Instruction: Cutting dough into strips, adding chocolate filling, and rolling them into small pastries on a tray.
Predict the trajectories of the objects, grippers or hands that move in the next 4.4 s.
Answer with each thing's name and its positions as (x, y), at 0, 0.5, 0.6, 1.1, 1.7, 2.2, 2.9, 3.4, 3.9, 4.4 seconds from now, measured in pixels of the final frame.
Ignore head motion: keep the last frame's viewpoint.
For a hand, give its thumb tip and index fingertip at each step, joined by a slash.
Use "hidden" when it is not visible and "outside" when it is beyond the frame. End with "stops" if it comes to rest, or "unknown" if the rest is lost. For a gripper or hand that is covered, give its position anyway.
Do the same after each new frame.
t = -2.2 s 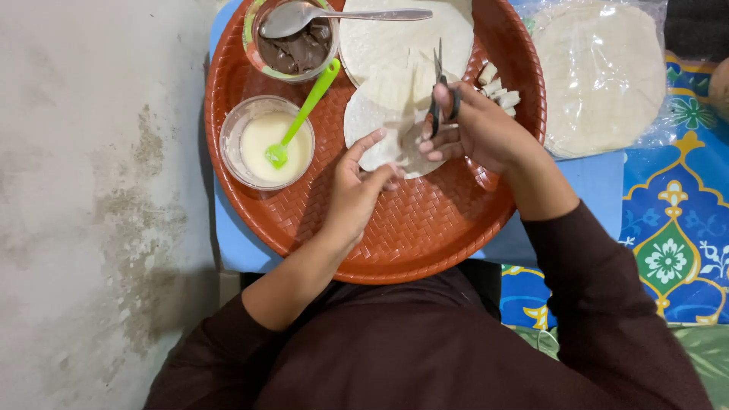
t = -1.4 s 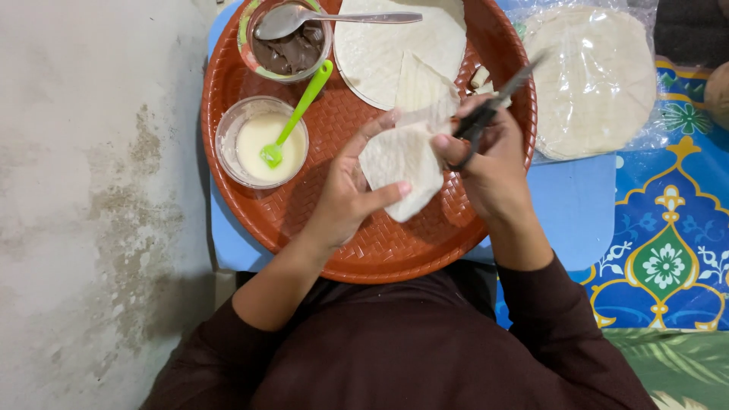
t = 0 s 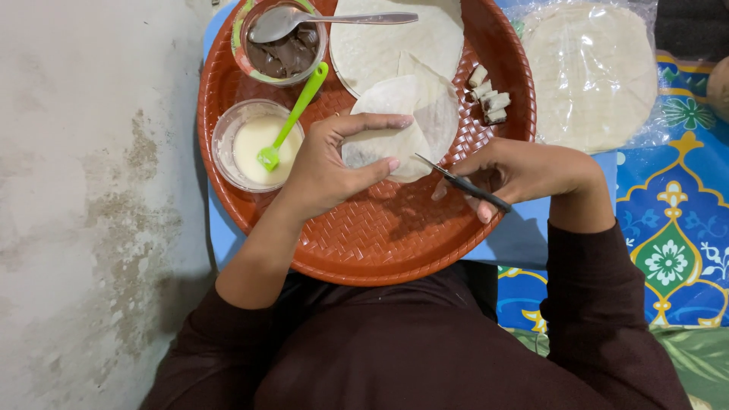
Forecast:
black scissors with orange-lined handles: (460, 182) (455, 181) (452, 178) (447, 178) (441, 178) (439, 179) (437, 179) (436, 183) (436, 183) (452, 186)
thin white dough piece: (390, 150) (392, 153) (392, 153) (393, 156) (400, 166) (402, 169) (404, 174) (405, 181) (408, 186) (404, 189)
left hand: (392, 166)/(404, 123) (395, 168)/(409, 126) (397, 166)/(410, 126) (394, 172)/(408, 132) (404, 180)/(416, 141) (411, 184)/(422, 147) (416, 191)/(427, 154) (409, 182)/(429, 158) (412, 186)/(433, 157) (402, 173)/(418, 139)
right hand: (476, 223)/(450, 197) (470, 222)/(464, 198) (467, 217)/(455, 193) (461, 219)/(468, 196) (456, 216)/(468, 200) (452, 217)/(461, 201) (448, 219)/(458, 204) (450, 222)/(461, 205) (447, 222)/(468, 201) (473, 228)/(456, 210)

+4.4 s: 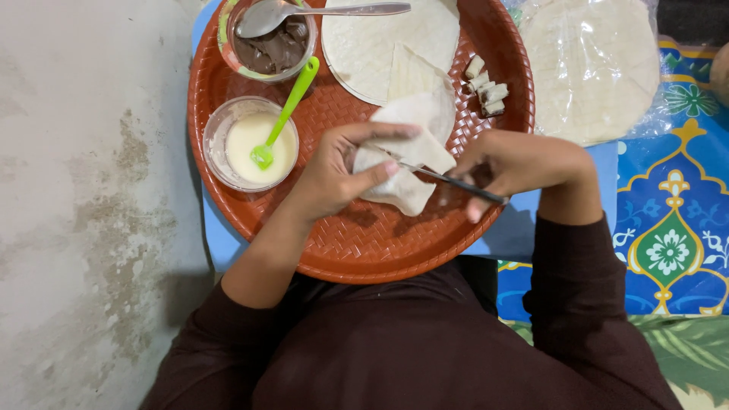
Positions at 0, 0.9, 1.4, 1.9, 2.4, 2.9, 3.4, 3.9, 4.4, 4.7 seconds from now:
black scissors with orange-lined handles: (449, 180) (468, 117) (466, 119) (466, 122) (491, 92) (495, 82) (489, 105) (542, 86) (509, 74) (495, 167)
thin white dough piece: (396, 186) (349, 201) (338, 219) (350, 217) (325, 165) stops
thin white dough piece: (420, 82) (420, 82) (420, 82) (420, 82) (418, 101) (420, 99) (416, 123) (431, 133) (412, 150) (404, 145)
left hand: (397, 167)/(413, 133) (348, 193)/(352, 154) (332, 200)/(336, 171) (341, 179)/(348, 150) (425, 168)/(423, 137) (412, 119)/(408, 121) (383, 140)/(395, 119) (411, 175)/(379, 123) (409, 169)/(424, 128) (406, 168)/(420, 131)
right hand: (471, 222)/(454, 204) (464, 158)/(450, 142) (463, 162)/(448, 145) (463, 162)/(448, 145) (476, 122)/(462, 114) (467, 85)/(468, 84) (466, 104)/(437, 94) (448, 129)/(496, 71) (457, 120)/(465, 78) (504, 215)/(468, 170)

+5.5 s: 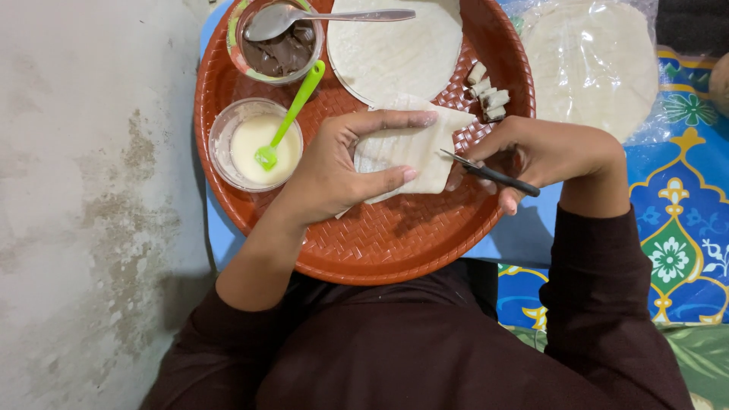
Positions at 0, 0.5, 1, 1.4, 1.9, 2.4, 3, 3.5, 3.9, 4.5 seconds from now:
black scissors with orange-lined handles: (487, 173) (487, 171) (486, 171) (481, 167) (474, 167) (468, 167) (462, 169) (457, 168) stops
thin white dough piece: (410, 148) (408, 144) (406, 141) (407, 140) (407, 138) (410, 141) (419, 148) (426, 150) (431, 156) (434, 159)
left hand: (412, 177)/(429, 122) (408, 172)/(425, 120) (414, 173)/(427, 118) (410, 169)/(426, 117) (418, 167)/(428, 121) (424, 168)/(436, 123) (423, 173)/(441, 136) (433, 178)/(452, 140) (413, 165)/(454, 132) (420, 178)/(463, 142)
right hand: (503, 219)/(472, 190) (505, 214)/(475, 190) (504, 214)/(499, 188) (498, 208)/(484, 183) (488, 209)/(472, 178) (484, 211)/(456, 174) (479, 211)/(454, 173) (473, 211)/(498, 174) (475, 212)/(468, 174) (476, 214)/(466, 172)

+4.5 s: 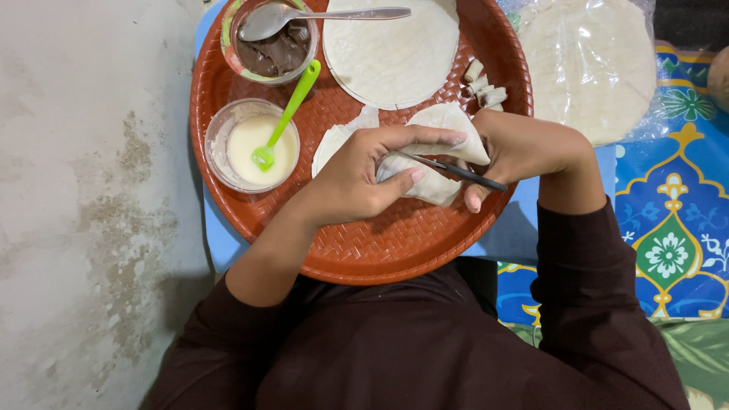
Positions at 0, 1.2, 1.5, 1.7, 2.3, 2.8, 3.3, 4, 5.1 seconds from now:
black scissors with orange-lined handles: (451, 170) (443, 47) (432, 47) (425, 42) (409, 47) stops
metal spoon: (318, 15) (318, 15) (318, 15) (318, 15) (318, 15) (318, 15) (318, 15) (318, 15) (365, 10)
thin white dough piece: (431, 157) (346, 138) (352, 154) (352, 154) (395, 146) (420, 147) (416, 151) (400, 155) (400, 155)
left hand: (416, 177)/(460, 140) (327, 200)/(338, 163) (356, 217)/(363, 180) (343, 225)/(371, 186) (390, 136)/(393, 116) (383, 187)/(386, 144) (390, 177)/(380, 148) (396, 189)/(388, 170) (327, 62)/(215, 13)
right hand: (474, 212)/(463, 170) (430, 83)/(460, 64) (421, 76)/(455, 48) (425, 64)/(443, 25) (420, 149)/(403, 122) (446, 179)/(444, 169) (442, 129)/(437, 114) (381, 89)/(393, 72) (342, 11)/(344, 11)

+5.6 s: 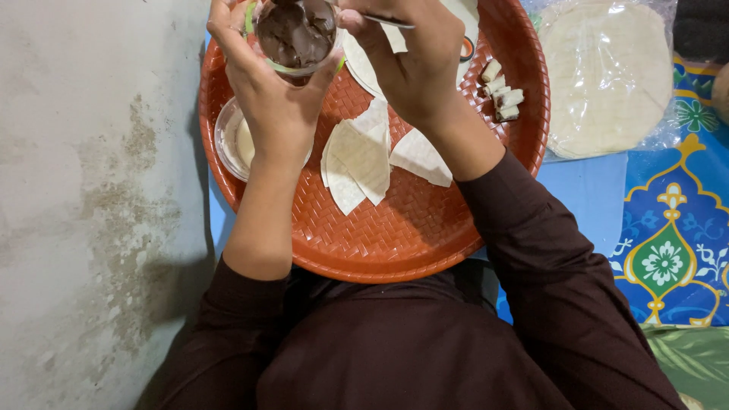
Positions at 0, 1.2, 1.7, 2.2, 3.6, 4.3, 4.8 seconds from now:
metal spoon: (347, 13) (345, 13) (346, 6) hidden (501, 96) (488, 114) (488, 116)
thin white dough piece: (420, 157) (420, 157) (420, 157) (420, 157) (421, 122) (414, 119) (414, 118)
left hand: (349, 55)/(237, 2) (348, 55)/(236, 3) (339, 47)/(242, 6) (300, 71)/(229, 29) (402, 112)/(420, 103) (403, 109)/(424, 97) (400, 112)/(419, 97)
right hand: (344, 17)/(353, 6) (374, 4)/(374, 6) outside unknown

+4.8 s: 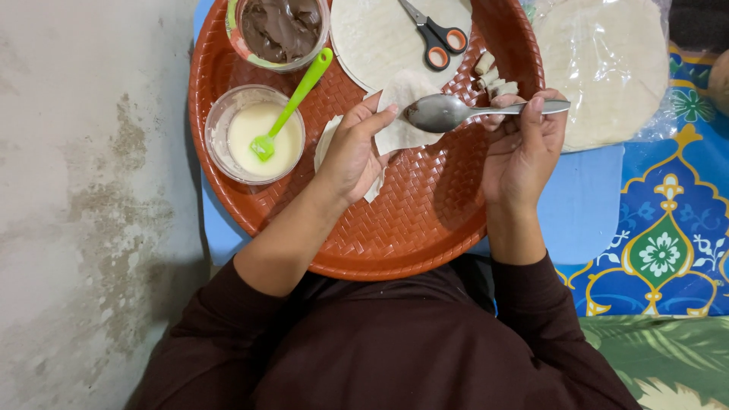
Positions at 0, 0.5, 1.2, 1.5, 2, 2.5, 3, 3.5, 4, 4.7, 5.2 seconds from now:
metal spoon: (481, 110) (486, 112) (503, 98) (428, 10) outside (274, 5) stops
thin white dough piece: (406, 114) (404, 113) (406, 113) (407, 114) (396, 122) (398, 112) (419, 135) (416, 155) stops
left hand: (392, 108)/(411, 92) (393, 110)/(411, 93) (388, 111)/(403, 92) (387, 113)/(403, 95) (378, 111)/(390, 95) (372, 107)/(387, 89) (394, 118)/(416, 101) (395, 147)/(402, 123) (396, 143)/(410, 126) (392, 144)/(399, 137) (395, 126)/(396, 121)
right hand: (542, 99)/(536, 96) (548, 99)/(548, 95) (576, 96)/(570, 95) (509, 14)/(509, 6) outside outside (459, 85)/(446, 66) (439, 157)/(444, 150) (431, 139)/(429, 124) (438, 143)/(432, 133) (429, 131)/(429, 117)

